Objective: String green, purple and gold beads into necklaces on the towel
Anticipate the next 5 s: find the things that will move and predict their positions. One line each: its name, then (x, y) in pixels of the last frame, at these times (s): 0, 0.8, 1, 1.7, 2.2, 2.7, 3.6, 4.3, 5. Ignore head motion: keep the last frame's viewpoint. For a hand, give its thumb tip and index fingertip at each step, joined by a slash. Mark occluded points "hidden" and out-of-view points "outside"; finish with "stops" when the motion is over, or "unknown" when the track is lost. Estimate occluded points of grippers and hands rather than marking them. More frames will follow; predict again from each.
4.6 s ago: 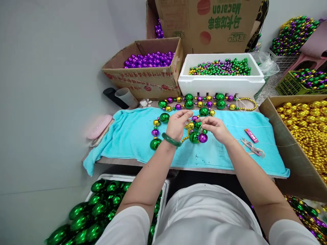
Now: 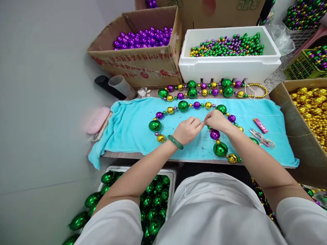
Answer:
left hand: (200, 126)/(203, 124) (201, 123)/(205, 121) (202, 121)/(203, 122) (199, 118)/(198, 121) (200, 125)/(201, 117) (199, 120)/(201, 121) (201, 120)/(199, 122) (197, 118)/(198, 120) (194, 123)/(194, 127)
right hand: (207, 123)/(204, 124) (205, 126)/(205, 125) (202, 123)/(204, 122) (203, 121)/(201, 124) (203, 122)/(203, 123) (200, 121)/(203, 121) (207, 118)/(204, 119) (198, 122)/(199, 122) (208, 120)/(206, 121)

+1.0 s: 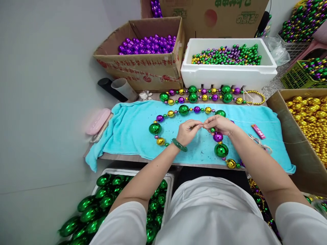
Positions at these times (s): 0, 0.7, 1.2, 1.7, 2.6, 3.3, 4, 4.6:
left hand: (202, 126)/(203, 126) (199, 123)/(198, 125) (200, 129)/(201, 121) (199, 125)/(201, 125) (201, 124)/(199, 127) (198, 123)/(198, 124) (194, 127)/(194, 131) (200, 128)/(199, 131)
right hand: (202, 127)/(204, 127) (203, 125)/(201, 128) (203, 127)/(203, 128) (200, 125)/(203, 126) (207, 123)/(204, 124) (198, 126)/(199, 126) (207, 124)/(206, 126) (214, 130)/(213, 131)

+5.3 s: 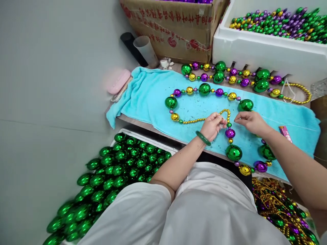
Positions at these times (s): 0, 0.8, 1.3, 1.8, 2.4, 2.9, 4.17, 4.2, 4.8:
left hand: (222, 116)/(220, 120) (223, 125)/(223, 125) (221, 110)/(219, 114) (222, 116)/(218, 119) (229, 128)/(225, 128) (225, 126)/(224, 128) (231, 125)/(230, 125) (231, 125)/(230, 126) (229, 130)/(228, 130)
right hand: (234, 121)/(235, 123) (233, 119)/(231, 120) (233, 125)/(231, 127) (236, 123)/(233, 124) (238, 121)/(233, 123) (238, 122)/(233, 124) (229, 130)/(228, 128) (228, 131)/(227, 131) (224, 137)/(223, 135)

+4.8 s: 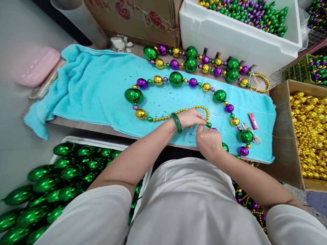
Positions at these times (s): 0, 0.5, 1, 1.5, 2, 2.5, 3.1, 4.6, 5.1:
left hand: (206, 124)/(205, 125) (202, 122)/(202, 123) (200, 120)/(201, 122) (200, 121)/(201, 123) (198, 120)/(197, 122) (188, 119)/(188, 122) (204, 107)/(203, 111) (203, 111)/(204, 112) (197, 117)/(206, 112)
right hand: (201, 132)/(201, 130) (209, 119)/(207, 116) (203, 124)/(202, 122) (209, 120)/(210, 121) (210, 117)/(208, 119) (217, 117)/(217, 119) (211, 114)/(211, 116) (203, 116)/(201, 113) (203, 116)/(204, 117)

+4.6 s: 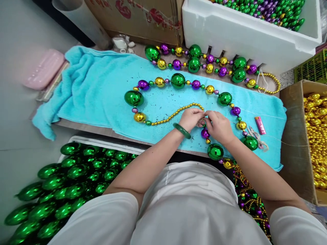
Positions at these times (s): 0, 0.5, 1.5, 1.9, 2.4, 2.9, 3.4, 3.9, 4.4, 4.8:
left hand: (206, 114)/(207, 115) (199, 121)/(209, 115) (194, 122)/(194, 126) (201, 113)/(199, 114) (207, 112)/(203, 114) (206, 115)/(207, 110) (208, 113)/(208, 114) (206, 111)/(205, 112) (202, 115)/(209, 109) (204, 119)/(209, 115)
right hand: (206, 120)/(203, 116) (206, 120)/(207, 120) (222, 120)/(219, 121) (221, 109)/(222, 111) (208, 108)/(215, 111) (214, 109)/(216, 111) (209, 112)/(204, 102) (206, 113)/(203, 112) (206, 116)/(208, 116) (206, 119)/(209, 117)

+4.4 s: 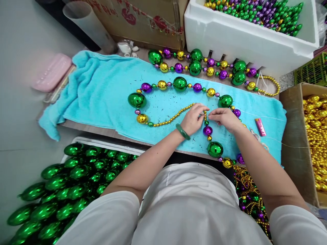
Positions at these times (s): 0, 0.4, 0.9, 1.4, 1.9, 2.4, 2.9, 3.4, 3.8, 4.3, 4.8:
left hand: (203, 116)/(210, 111) (205, 120)/(210, 117) (206, 118)/(207, 119) (204, 119)/(205, 119) (208, 120)/(208, 119) (207, 120)/(206, 121) (200, 119)/(201, 120) (189, 123)/(192, 126) (197, 113)/(195, 115) (205, 108)/(201, 111) (209, 99)/(207, 102)
right hand: (207, 118)/(209, 118) (207, 120)/(209, 118) (206, 120)/(209, 118) (208, 119)/(211, 118) (209, 121)/(211, 120) (208, 120)/(211, 119) (212, 119)/(213, 118) (221, 118)/(217, 119) (218, 115)/(219, 116) (215, 105)/(219, 109) (207, 113)/(209, 113)

